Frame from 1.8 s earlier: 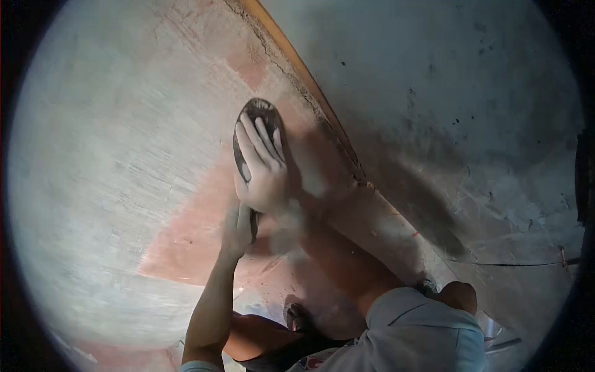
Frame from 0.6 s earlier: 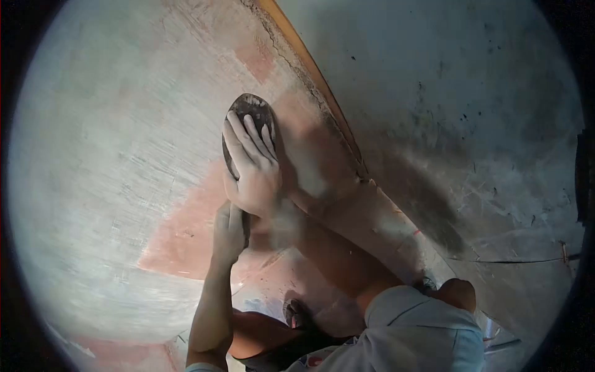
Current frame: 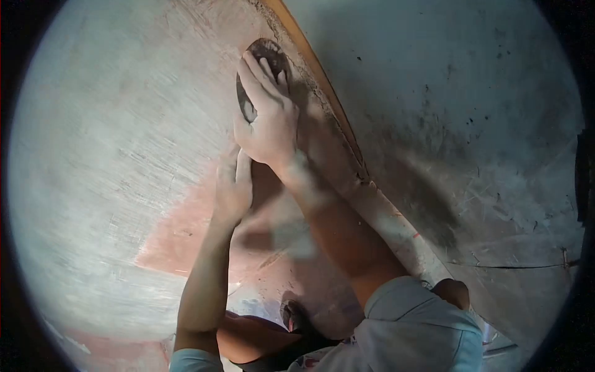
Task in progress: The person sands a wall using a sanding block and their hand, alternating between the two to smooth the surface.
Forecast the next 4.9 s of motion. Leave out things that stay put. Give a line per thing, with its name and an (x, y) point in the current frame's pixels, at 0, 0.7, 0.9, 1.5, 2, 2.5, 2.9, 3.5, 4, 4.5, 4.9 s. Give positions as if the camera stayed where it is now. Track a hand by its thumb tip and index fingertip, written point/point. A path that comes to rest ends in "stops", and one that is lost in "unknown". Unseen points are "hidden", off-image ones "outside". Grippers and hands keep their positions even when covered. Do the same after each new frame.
dark oval sanding paddle with wooden handle: (262, 88) (251, 131) (255, 112) (261, 105) (263, 103) (262, 111) (266, 97) (254, 138) (273, 148) (268, 125) (268, 123)
left hand: (240, 164)/(245, 174) (242, 192)/(248, 212) (242, 173)/(248, 192) (246, 176)/(254, 193) (248, 167)/(257, 187) (249, 173)/(257, 193) (249, 161)/(262, 180) (246, 199)/(261, 204) (276, 224)/(282, 213) (200, 198)/(185, 184) (204, 191)/(166, 178)
right hand: (240, 110)/(242, 65) (235, 155)/(230, 113) (235, 132)/(238, 87) (240, 130)/(242, 88) (243, 125)/(246, 84) (243, 126)/(245, 89) (243, 120)/(250, 75) (245, 181)/(268, 139) (283, 190)/(288, 154) (271, 155)/(287, 116) (263, 150)/(284, 111)

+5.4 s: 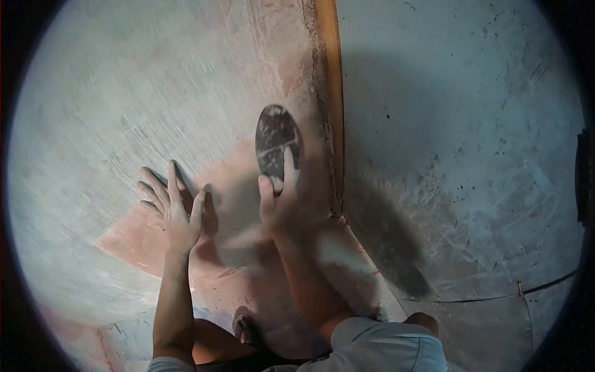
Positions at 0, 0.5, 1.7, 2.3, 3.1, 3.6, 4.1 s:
dark oval sanding paddle with wooden handle: (278, 151) (294, 98) (292, 124) (291, 126) (294, 113) (293, 134) (292, 145)
left hand: (201, 193)/(168, 165) (203, 196)/(172, 163) (211, 198)/(183, 162) (216, 203)/(190, 165) unknown
right hand: (269, 167)/(297, 136) (275, 133)/(299, 111) (282, 149)/(305, 122) (278, 154)/(305, 126) (277, 143)/(301, 119) (281, 156)/(314, 123) (279, 168)/(304, 136)

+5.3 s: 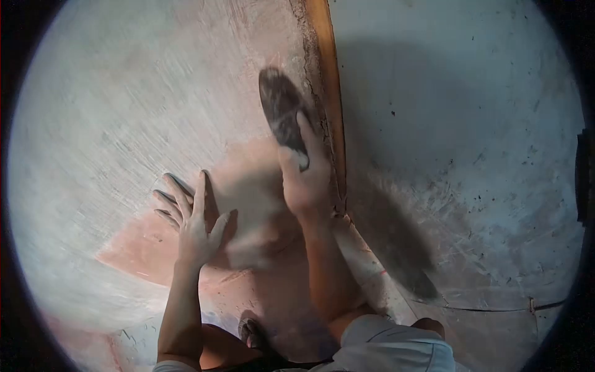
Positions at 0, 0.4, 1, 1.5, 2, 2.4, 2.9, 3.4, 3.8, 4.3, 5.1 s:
dark oval sanding paddle with wooden handle: (284, 116) (285, 85) (286, 121) (288, 131) (287, 105) (290, 126) (286, 122) (287, 116) (289, 121) (292, 108) (266, 120)
right hand: (287, 149)/(299, 117) (283, 125)/(303, 92) (274, 149)/(302, 112) (271, 163)/(299, 124) (272, 148)/(296, 106) (275, 157)/(297, 117) (269, 159)/(290, 118) (269, 157)/(293, 111) (273, 156)/(293, 115) (275, 151)/(298, 114) (246, 149)/(287, 109)

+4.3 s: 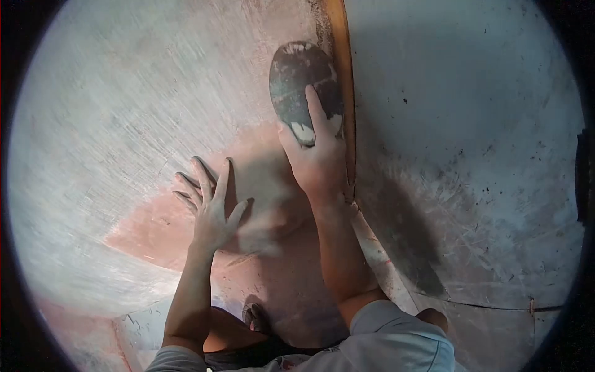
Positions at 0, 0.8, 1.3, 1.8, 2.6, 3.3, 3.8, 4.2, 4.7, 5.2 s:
dark oval sanding paddle with wooden handle: (305, 93) (279, 104) (275, 84) (260, 88) (267, 72) (272, 90) (264, 122) (274, 127) (287, 105) (273, 134)
left hand: (246, 203)/(226, 163) (245, 205)/(225, 165) (247, 209)/(226, 168) (240, 210)/(224, 172) (240, 210)/(229, 173) (246, 211)/(233, 171) (246, 210)/(234, 170) stops
right hand: (287, 135)/(311, 99) (258, 132)/(300, 94) (252, 122)/(298, 86) (245, 102)/(275, 84) (248, 102)/(268, 87) (257, 127)/(281, 102) (259, 146)/(290, 106) (266, 151)/(299, 113) (266, 136)/(302, 108) (256, 151)/(291, 127)

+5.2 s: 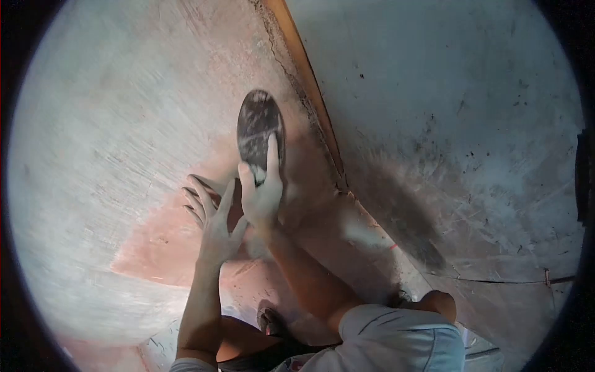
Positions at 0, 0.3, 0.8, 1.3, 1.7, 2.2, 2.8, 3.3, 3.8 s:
dark oval sanding paddle with wooden handle: (260, 138) (265, 132) (297, 149) (303, 156) (307, 155) (303, 158) (296, 159) (337, 163) (307, 159)
left hand: (245, 218)/(231, 181) (246, 218)/(231, 180) (222, 138)/(212, 91) (242, 81)/(254, 41) (240, 72)/(246, 32) (235, 15)/outside outside (283, 178)/(291, 159) (270, 236)/(272, 223)
right hand: (246, 157)/(277, 128) (246, 161)/(275, 132) (289, 181)/(309, 151) (298, 188)/(318, 156) (296, 188)/(316, 157) (292, 189)/(318, 158) (300, 200)/(315, 162) (354, 225)/(322, 158) (324, 189)/(307, 162)

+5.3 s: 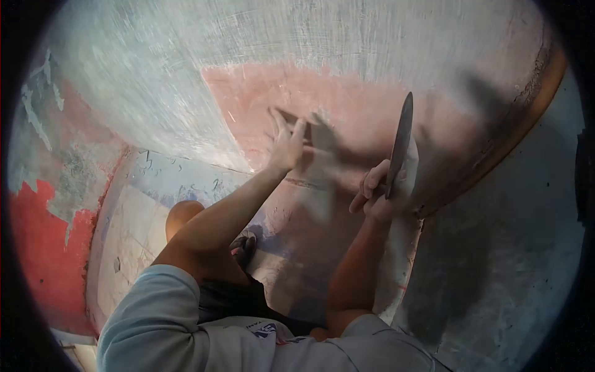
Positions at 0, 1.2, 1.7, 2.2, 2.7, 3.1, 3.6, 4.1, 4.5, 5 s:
dark oval sanding paddle with wooden handle: (401, 147) (348, 141) (420, 162) (365, 144) (286, 160) (225, 135) (173, 130) (166, 114) (221, 88) (224, 114)
left hand: (303, 119)/(274, 108) (299, 212)/(297, 194) (269, 195)/(272, 174) (339, 113)/(349, 107) (290, 221)/(321, 204) (123, 208)/(161, 216) (94, 172)/(127, 177) (230, 150)/(250, 133) (169, 70)/(187, 58) (218, 116)/(229, 114)
right hand: (409, 171)/(384, 166) (340, 151)/(359, 155) (402, 167)/(411, 171) (357, 163)/(386, 159) (270, 168)/(284, 151) (230, 145)/(231, 131) (181, 138)/(182, 124) (167, 123)/(181, 115) (218, 101)/(231, 87) (225, 122)/(239, 106)

